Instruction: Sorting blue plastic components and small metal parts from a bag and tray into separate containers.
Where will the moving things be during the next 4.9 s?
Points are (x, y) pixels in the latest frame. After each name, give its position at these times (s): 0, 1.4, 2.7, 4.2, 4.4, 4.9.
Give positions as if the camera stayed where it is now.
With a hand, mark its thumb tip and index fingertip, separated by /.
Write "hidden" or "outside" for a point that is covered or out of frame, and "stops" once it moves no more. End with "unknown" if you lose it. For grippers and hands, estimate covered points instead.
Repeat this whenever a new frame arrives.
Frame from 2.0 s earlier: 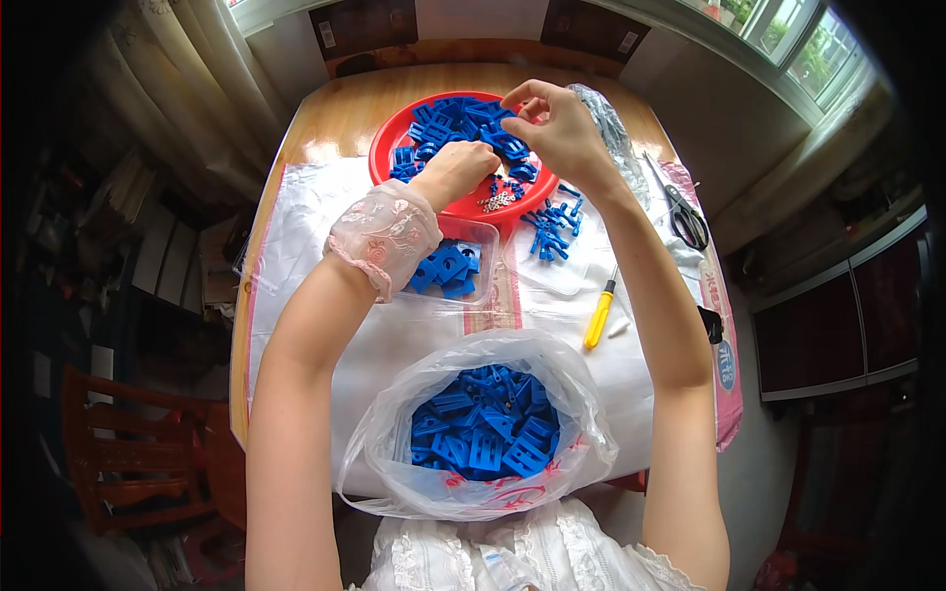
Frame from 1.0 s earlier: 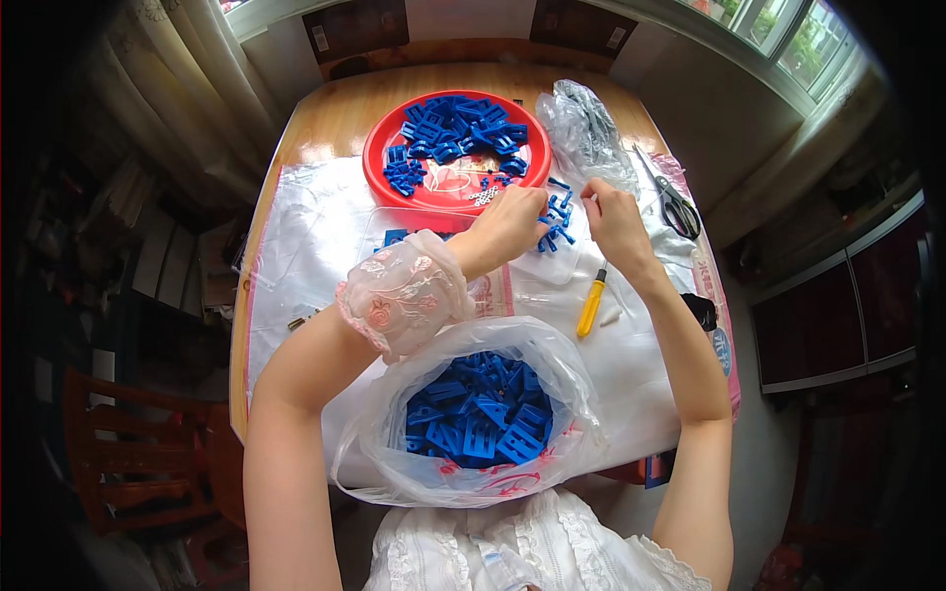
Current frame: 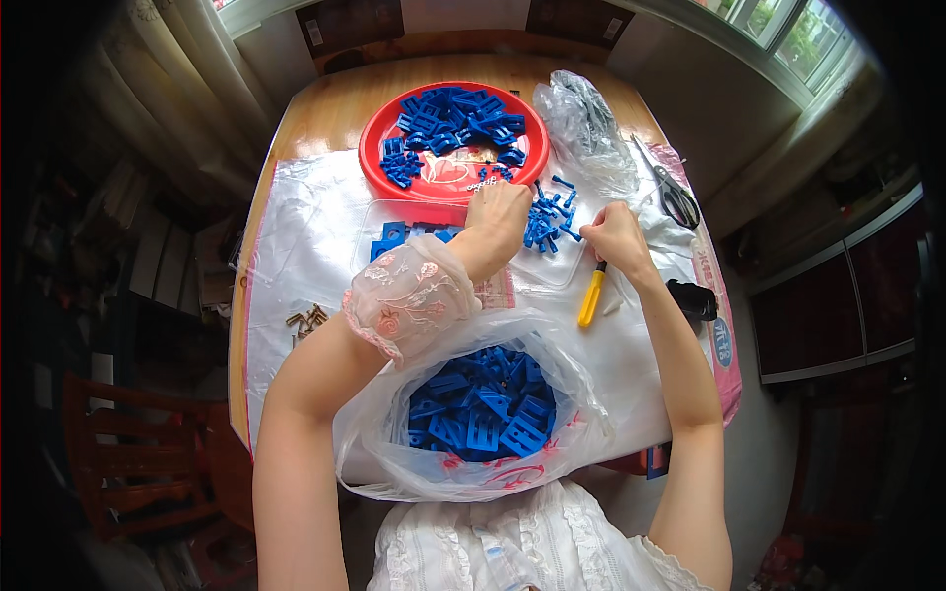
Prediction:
clear plastic tub of blue pins: (550, 226) (373, 196) (294, 240) (322, 197) stops
clear tray of brass screws: (306, 324) (306, 324) (306, 324) (306, 324) (306, 324) (303, 345)
left hand: (506, 214)/(513, 213) (321, 215)/(321, 210) (259, 266)/(252, 262) (276, 231)/(272, 227) (251, 259)/(253, 250) (251, 346)/(250, 345)
right hand: (587, 229)/(594, 238) (424, 179)/(435, 191) (320, 208)/(332, 207) (608, 231)/(618, 238) (598, 225)/(607, 236) (579, 212)/(591, 220)

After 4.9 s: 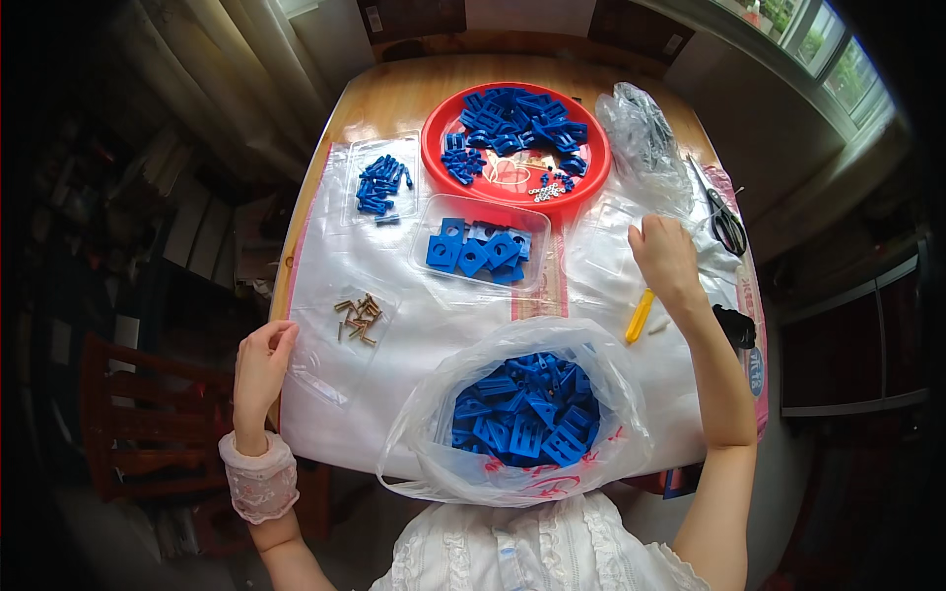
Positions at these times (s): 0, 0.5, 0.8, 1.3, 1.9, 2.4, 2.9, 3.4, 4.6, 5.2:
clear tray of brass screws: (350, 331) (331, 306) (336, 285) (346, 268) stops
few slotted blue plastic pieces: hidden hidden hidden hidden hidden (566, 431) (609, 421) (555, 106) hidden hidden
left hand: (293, 326)/(292, 324) (292, 327)/(294, 330) (296, 306)/(294, 298) (349, 341)/(347, 316) (505, 455)/(531, 422) (522, 433)/(523, 408) (540, 433)/(541, 408) (553, 446)/(551, 420) (527, 178)/(524, 161) (534, 199)/(542, 174)
right hand: (638, 229)/(648, 237) (550, 240)/(562, 243) (544, 255)/(558, 258) (578, 376)/(590, 363) (569, 414)/(574, 397) (566, 461)/(583, 444) (598, 430)/(622, 411) (548, 110)/(557, 91) (562, 168)/(548, 162) (568, 183)/(554, 177)

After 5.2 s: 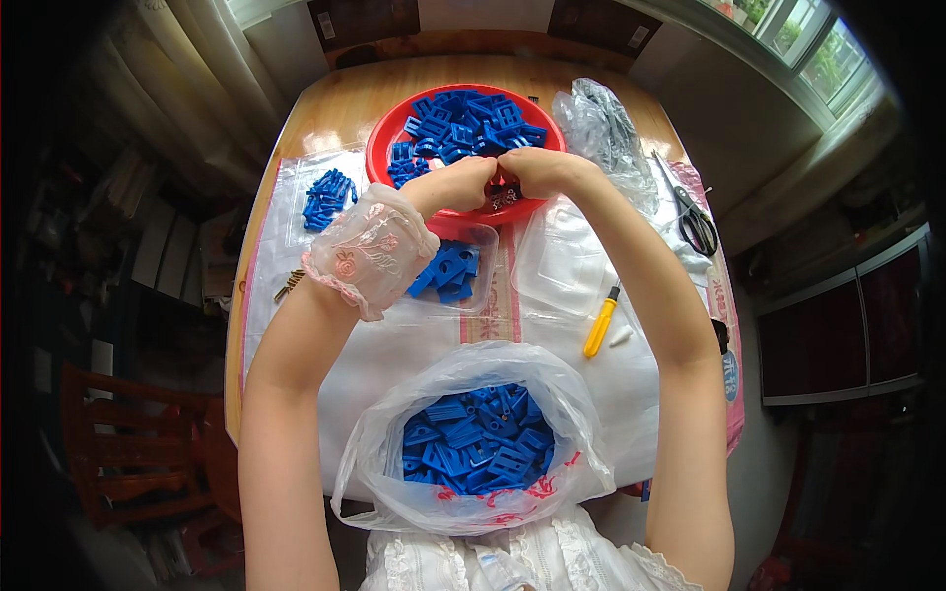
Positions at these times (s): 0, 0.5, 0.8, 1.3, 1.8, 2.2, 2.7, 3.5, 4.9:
handful of tiny metal and blue parts: (503, 195) (510, 195) (510, 193) hidden hidden hidden (510, 196) (549, 244) (557, 265)
left hand: (488, 207)/(497, 179) (486, 204)/(496, 182) (485, 204)/(499, 183) (485, 188)/(502, 185) (479, 167)/(490, 185) (476, 162)/(479, 181) (486, 170)/(485, 179) (486, 174)/(489, 182) (478, 203)/(478, 185)
right hand: (523, 188)/(509, 182) (518, 171)/(508, 169) (519, 177)/(511, 175) (501, 184)/(502, 183) (487, 201)/(493, 194) (485, 209)/(488, 206) (482, 201)/(500, 202) (518, 234)/(545, 241) (527, 163)/(506, 154)

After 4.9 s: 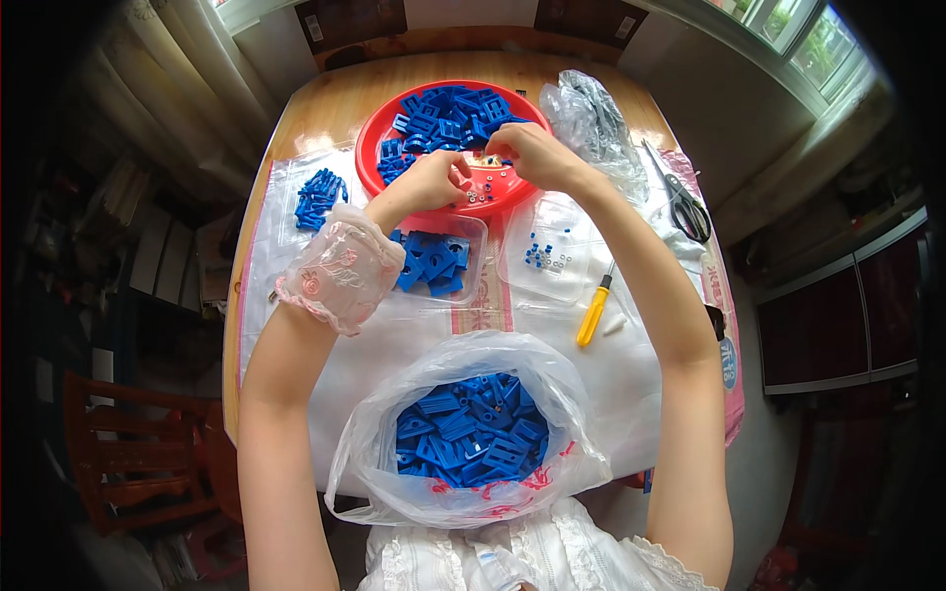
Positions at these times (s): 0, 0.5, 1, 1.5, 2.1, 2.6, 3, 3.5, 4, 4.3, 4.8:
left hand: (466, 198)/(466, 180) (470, 199)/(474, 182) (439, 183)/(462, 179) (459, 198)/(462, 187) (457, 196)/(469, 184) (458, 178)/(454, 151) (522, 260)/(527, 254) (503, 206)/(507, 199) (484, 180)/(490, 173) (480, 173)/(485, 170) (458, 198)/(469, 197)
right hand: (514, 156)/(492, 148) (506, 174)/(497, 171) (475, 176)/(475, 176) (464, 208)/(469, 205) (454, 193)/(482, 200) (466, 144)/(494, 171) (525, 183)/(544, 214) (521, 209)/(540, 219) (533, 195)/(535, 210) (503, 165)/(502, 158) (511, 171)/(506, 171)

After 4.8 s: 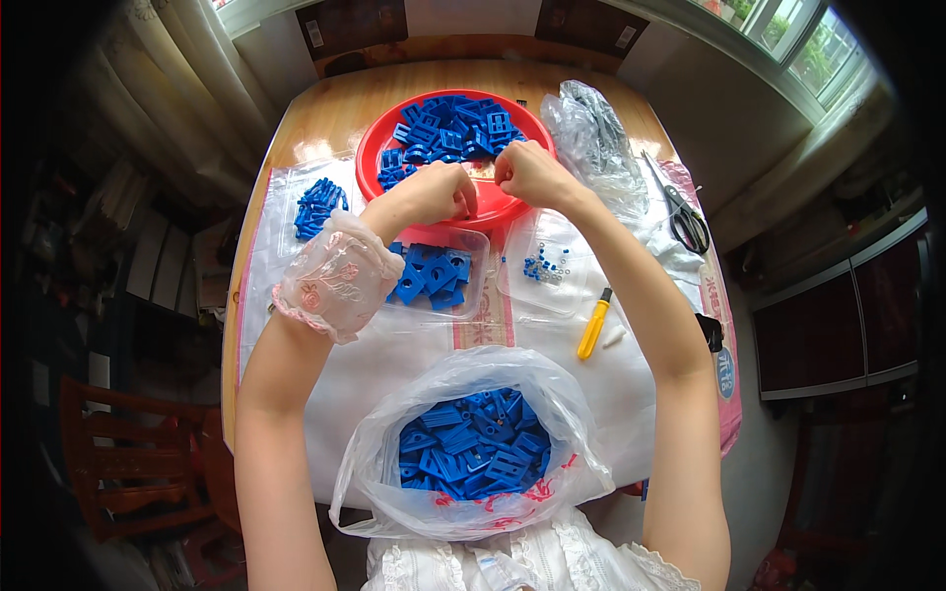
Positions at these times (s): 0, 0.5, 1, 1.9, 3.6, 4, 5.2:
left hand: (458, 209)/(470, 208) (460, 214)/(475, 211) (467, 203)/(469, 200) (530, 273)/(533, 268) (278, 407)/(278, 399) (405, 482)/(412, 471) (404, 421)/(405, 408)
right hand: (511, 182)/(506, 182) (559, 243)/(556, 239) (509, 194)/(495, 191) (554, 181)/(549, 176) (545, 277)/(539, 269) (498, 454)/(489, 440) (464, 421)/(453, 400)

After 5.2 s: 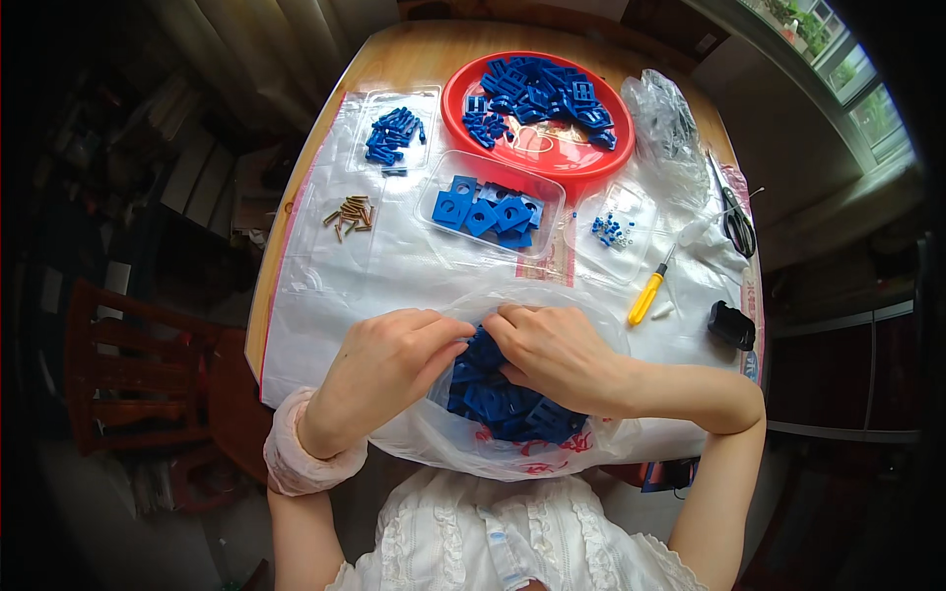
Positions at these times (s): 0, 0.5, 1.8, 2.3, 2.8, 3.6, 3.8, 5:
stack of blue plastic plates with holes: (485, 349) (488, 349) (567, 266) (540, 201) (499, 207) stops
left hand: (460, 348)/(463, 334) (463, 345)/(464, 332) (471, 371)/(482, 354) (476, 368)/(479, 367) (447, 194)/(453, 183) (449, 312)/(470, 259) (444, 304)/(461, 260) (443, 379)/(472, 316)
right hand: (513, 362)/(508, 338) (510, 364)/(506, 349) (548, 289)/(530, 256) (523, 201)/(514, 186) (528, 199)/(514, 171) (514, 347)/(515, 343) (521, 352)/(528, 345) (480, 373)/(480, 361)

